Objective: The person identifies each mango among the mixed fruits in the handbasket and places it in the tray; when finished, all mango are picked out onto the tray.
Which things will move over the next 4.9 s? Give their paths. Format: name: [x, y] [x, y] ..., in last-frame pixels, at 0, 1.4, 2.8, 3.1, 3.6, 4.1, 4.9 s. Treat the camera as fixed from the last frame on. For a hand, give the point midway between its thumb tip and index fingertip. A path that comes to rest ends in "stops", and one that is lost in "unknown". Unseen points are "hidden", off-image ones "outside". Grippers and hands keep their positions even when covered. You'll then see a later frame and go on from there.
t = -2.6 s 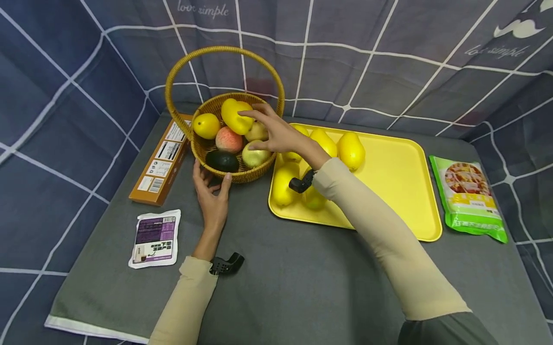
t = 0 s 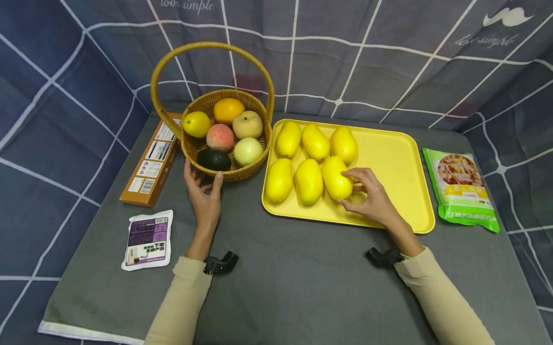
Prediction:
right hand: [341, 190] [300, 163] [194, 121] [189, 120] [187, 123] [184, 126] [190, 126]

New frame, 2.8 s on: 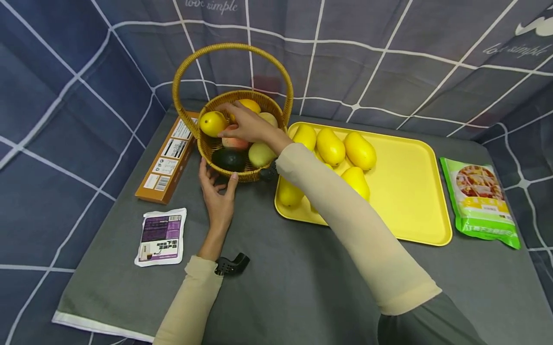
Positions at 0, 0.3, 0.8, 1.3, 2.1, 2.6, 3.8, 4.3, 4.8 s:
yellow mango: [213, 124] [212, 123] [211, 124] [211, 125] [216, 122] [234, 122] [311, 142] [364, 139] [400, 147]
right hand: [212, 121] [207, 120] [205, 122] [202, 125] [208, 126] [228, 130] [311, 153] [366, 148] [402, 154]

